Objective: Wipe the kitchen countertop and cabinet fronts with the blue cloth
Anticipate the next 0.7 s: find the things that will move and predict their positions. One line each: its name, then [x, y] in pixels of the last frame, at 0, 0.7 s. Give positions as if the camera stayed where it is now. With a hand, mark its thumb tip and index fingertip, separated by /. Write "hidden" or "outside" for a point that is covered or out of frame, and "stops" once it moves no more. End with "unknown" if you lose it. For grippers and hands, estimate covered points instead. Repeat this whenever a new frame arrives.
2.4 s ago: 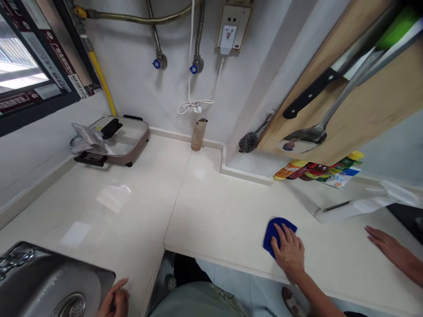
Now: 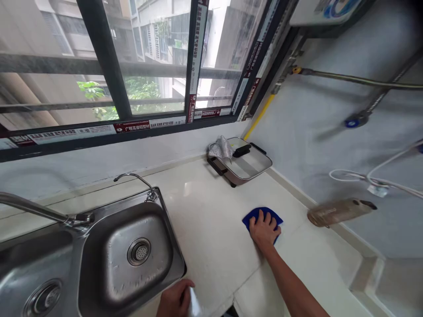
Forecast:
blue cloth: [262, 223] [201, 250]
right hand: [255, 218]/[261, 211] [196, 261]/[188, 242]

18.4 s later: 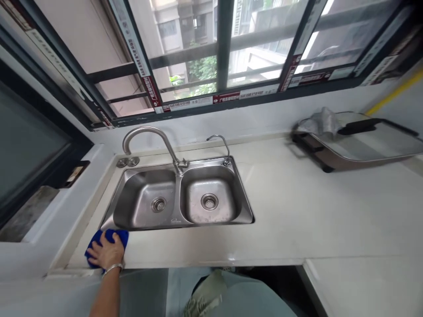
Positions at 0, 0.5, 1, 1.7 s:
blue cloth: [107, 247] [143, 244] [211, 241] [298, 221]
left hand: [114, 233]/[103, 234] [151, 242]/[145, 230] [222, 254]/[228, 237] [319, 237]/[325, 222]

